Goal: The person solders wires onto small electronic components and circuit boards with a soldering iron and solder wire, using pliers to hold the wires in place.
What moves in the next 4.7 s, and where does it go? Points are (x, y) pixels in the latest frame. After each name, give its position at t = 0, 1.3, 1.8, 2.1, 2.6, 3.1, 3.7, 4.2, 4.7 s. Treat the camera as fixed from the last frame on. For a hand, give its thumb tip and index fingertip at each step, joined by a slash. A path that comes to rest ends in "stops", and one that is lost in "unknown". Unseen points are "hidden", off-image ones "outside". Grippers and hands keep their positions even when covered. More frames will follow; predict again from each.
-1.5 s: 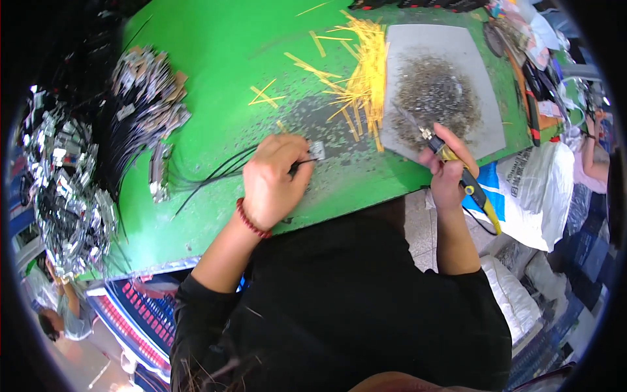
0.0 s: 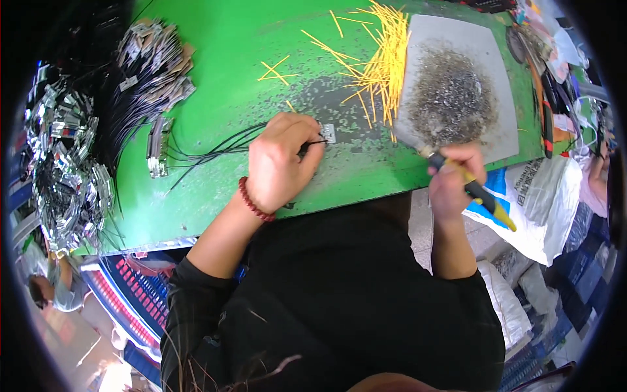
yellow and black soldering iron: (462, 179) (415, 178) (416, 179) (415, 179) (414, 179) (411, 178) (398, 160) (367, 143) (374, 144)
right hand: (444, 161)/(445, 152) (386, 166)/(391, 157) (386, 166)/(393, 158) (387, 166)/(394, 159) (386, 166)/(393, 158) (381, 167)/(387, 156) (360, 135)/(360, 112) (336, 132)/(337, 103) (345, 128)/(346, 107)

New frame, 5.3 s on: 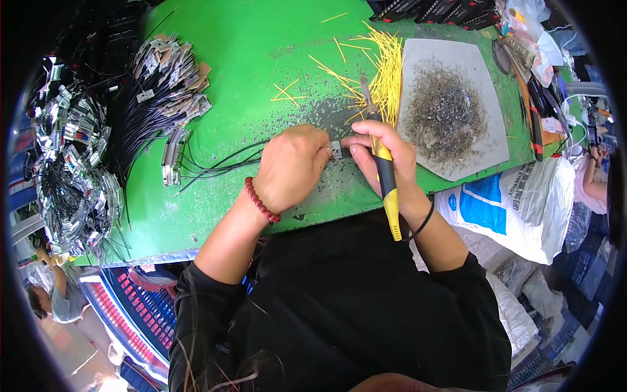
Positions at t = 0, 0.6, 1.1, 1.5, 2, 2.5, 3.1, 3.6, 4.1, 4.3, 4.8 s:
yellow and black soldering iron: (383, 163) (376, 161) (365, 157) (428, 169) (506, 162) (506, 171) (477, 182) (416, 184) stops
left hand: (328, 151)/(321, 150) (325, 152)/(320, 149) (323, 153)/(319, 150) (325, 154)/(319, 156) (316, 158)/(311, 158) (317, 157)/(312, 156) (322, 153)/(317, 152) stops
right hand: (355, 145)/(357, 124) (346, 147)/(346, 126) (339, 151)/(337, 128) (398, 152)/(395, 122) (494, 139)/(495, 139) (496, 148)/(496, 149) (463, 163)/(464, 159) (389, 173)/(397, 166) stops

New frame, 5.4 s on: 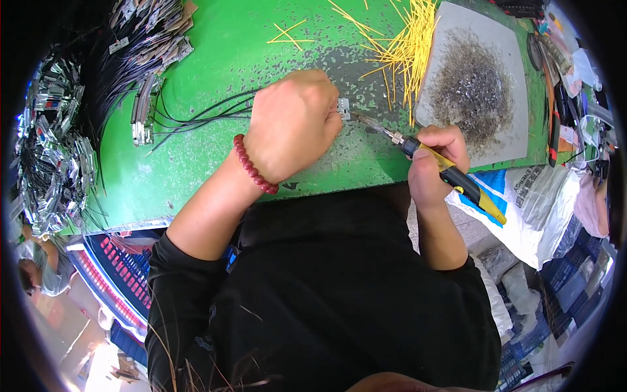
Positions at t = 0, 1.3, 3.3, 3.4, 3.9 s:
yellow and black soldering iron: (441, 165) (436, 164) (460, 186) (453, 181) (468, 182)
left hand: (328, 112)/(320, 110) (323, 107)/(318, 108) outside outside outside
right hand: (416, 150)/(424, 141) (401, 146)/(412, 139) (444, 143)/(450, 128) (436, 143)/(445, 131) (458, 145)/(468, 131)

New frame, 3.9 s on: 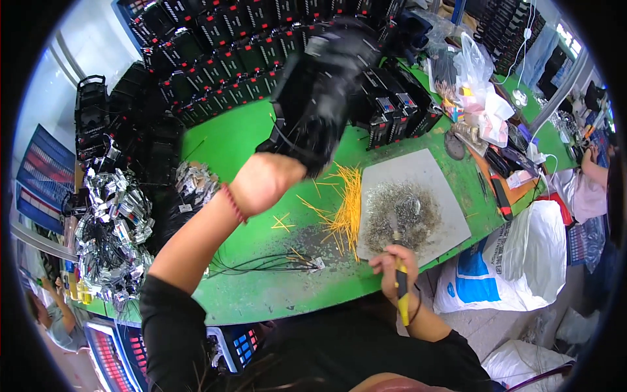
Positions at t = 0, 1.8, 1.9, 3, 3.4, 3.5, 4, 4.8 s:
yellow and black soldering iron: (402, 277) (336, 258) (335, 263) (347, 270) stops
black plastic toy car shell: (318, 98) (266, 218) stops
left hand: (298, 183)/(291, 180) (302, 264)/(300, 261) (302, 264)/(300, 261) stops
right hand: (385, 258)/(390, 247) (310, 247)/(308, 231) (310, 254)/(310, 238) (324, 259)/(325, 250) (321, 261)/(324, 244) (318, 262)/(322, 245) (324, 263)/(324, 250) (323, 261)/(326, 244)

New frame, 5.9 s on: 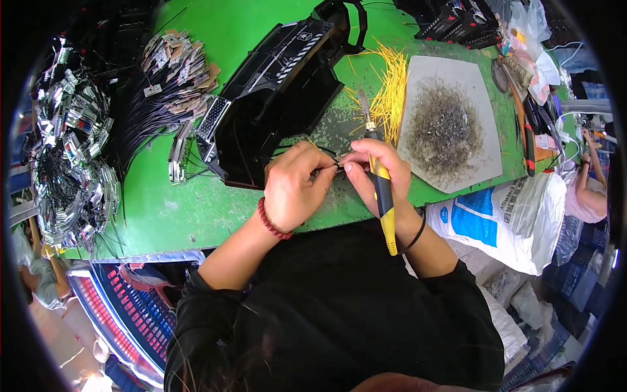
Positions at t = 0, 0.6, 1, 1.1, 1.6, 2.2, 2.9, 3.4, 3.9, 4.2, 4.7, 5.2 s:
yellow and black soldering iron: (380, 178) (380, 170) (386, 174) (383, 173) (383, 185) (373, 172) (365, 174) (395, 185) (497, 189) (494, 185) (494, 192) (417, 198)
right hand: (346, 165)/(355, 141) (345, 158)/(353, 134) (354, 158)/(362, 138) (352, 158)/(359, 138) (355, 165)/(358, 154) (341, 160)/(342, 138) (350, 172)/(347, 145) (371, 167)/(375, 144) (487, 167)/(490, 162) (483, 165)/(485, 162) (487, 175)/(488, 171) (394, 188)/(400, 178)

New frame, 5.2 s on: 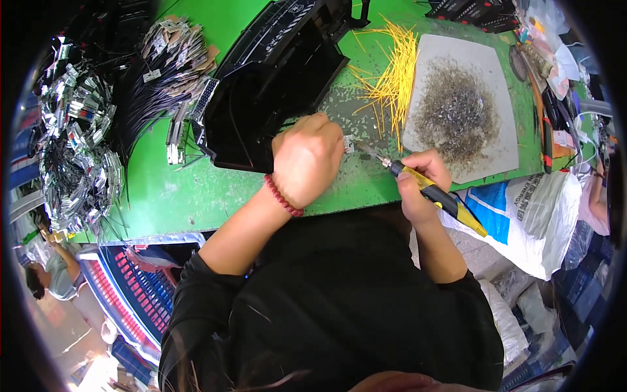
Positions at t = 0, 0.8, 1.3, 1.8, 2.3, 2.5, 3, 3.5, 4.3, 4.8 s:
right hand: (400, 173)/(407, 163) (398, 175)/(408, 164) (398, 174)/(407, 163) (395, 172)/(402, 161) (389, 171)/(397, 161) (403, 173)/(412, 162) (405, 173)/(415, 163) (389, 179)/(398, 168) (389, 183)/(400, 171) (390, 176)/(399, 166)

